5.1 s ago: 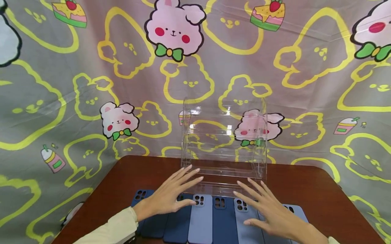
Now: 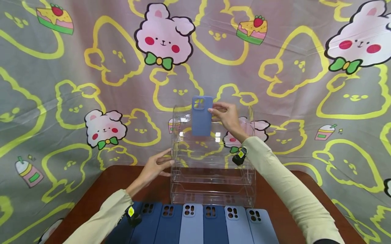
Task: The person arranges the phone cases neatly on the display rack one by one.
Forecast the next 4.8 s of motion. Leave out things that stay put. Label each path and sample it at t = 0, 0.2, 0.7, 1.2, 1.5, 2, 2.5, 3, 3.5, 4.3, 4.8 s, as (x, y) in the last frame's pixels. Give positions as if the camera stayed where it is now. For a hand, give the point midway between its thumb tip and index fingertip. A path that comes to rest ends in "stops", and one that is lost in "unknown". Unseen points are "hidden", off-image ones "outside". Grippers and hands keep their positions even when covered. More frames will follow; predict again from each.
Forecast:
light blue phone case: (202, 116) (196, 116) (185, 121) stops
right hand: (209, 107) (204, 108) (193, 113) (194, 120) (196, 120) (210, 127) (223, 136) (250, 158) (271, 194) (264, 222) (270, 222)

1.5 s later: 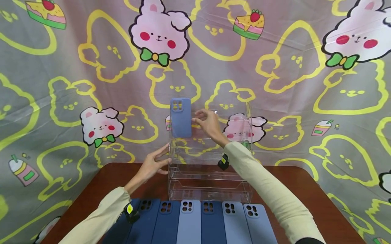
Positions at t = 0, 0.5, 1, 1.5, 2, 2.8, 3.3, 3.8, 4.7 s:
light blue phone case: (259, 226) (259, 226) (259, 226) (259, 226) (259, 226) (259, 226) (262, 225) (266, 226) (259, 189)
right hand: (193, 117) (207, 124) (220, 133) (247, 155) (268, 190) (261, 218) (266, 217) (267, 216) (263, 177)

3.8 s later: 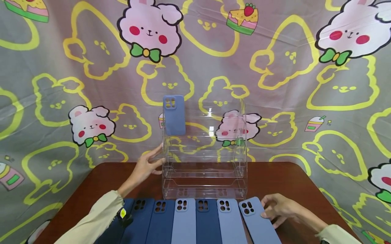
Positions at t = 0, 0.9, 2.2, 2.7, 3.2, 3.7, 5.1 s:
light blue phone case: (260, 222) (253, 187) (241, 108) (232, 103) (229, 115) stops
right hand: (261, 213) (257, 174) (253, 100) (244, 95) (237, 106) (239, 109) (245, 141)

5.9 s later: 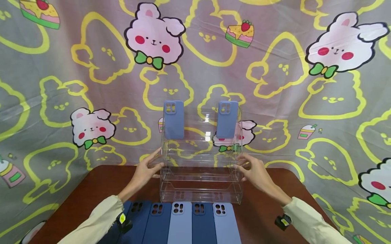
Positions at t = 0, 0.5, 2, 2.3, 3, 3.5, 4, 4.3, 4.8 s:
light blue phone case: (226, 226) (226, 226) (230, 226) (233, 227) (230, 218) (224, 173) (216, 148) (211, 137) (204, 131)
right hand: (235, 164) (229, 177) (231, 221) (235, 228) (236, 214) (233, 170) (226, 146) (221, 135) (212, 130)

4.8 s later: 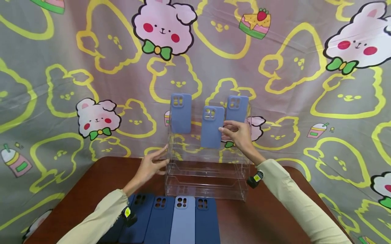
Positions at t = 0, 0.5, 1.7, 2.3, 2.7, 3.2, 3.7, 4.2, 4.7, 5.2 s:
light blue phone case: (212, 127) (199, 131) (181, 135) stops
dark blue phone case: (206, 221) (206, 221) (206, 221) (206, 221) (206, 221) (206, 221) (206, 221) (208, 221) (212, 222) (216, 221)
right hand: (221, 126) (208, 129) (189, 135) (192, 136) (196, 141) (207, 161) (212, 194) (210, 212) (212, 218) (220, 217)

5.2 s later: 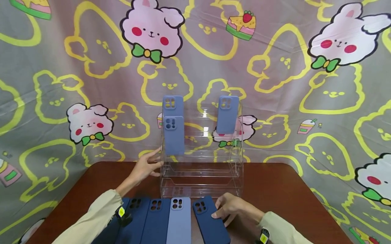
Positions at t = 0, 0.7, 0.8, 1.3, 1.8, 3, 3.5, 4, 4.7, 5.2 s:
dark blue phone case: (211, 220) (217, 200) (217, 194) (215, 161) (220, 133) (226, 135) stops
right hand: (215, 216) (220, 189) (222, 183) (222, 155) (230, 127) (235, 122) (233, 119) (234, 118) (236, 125) (228, 146)

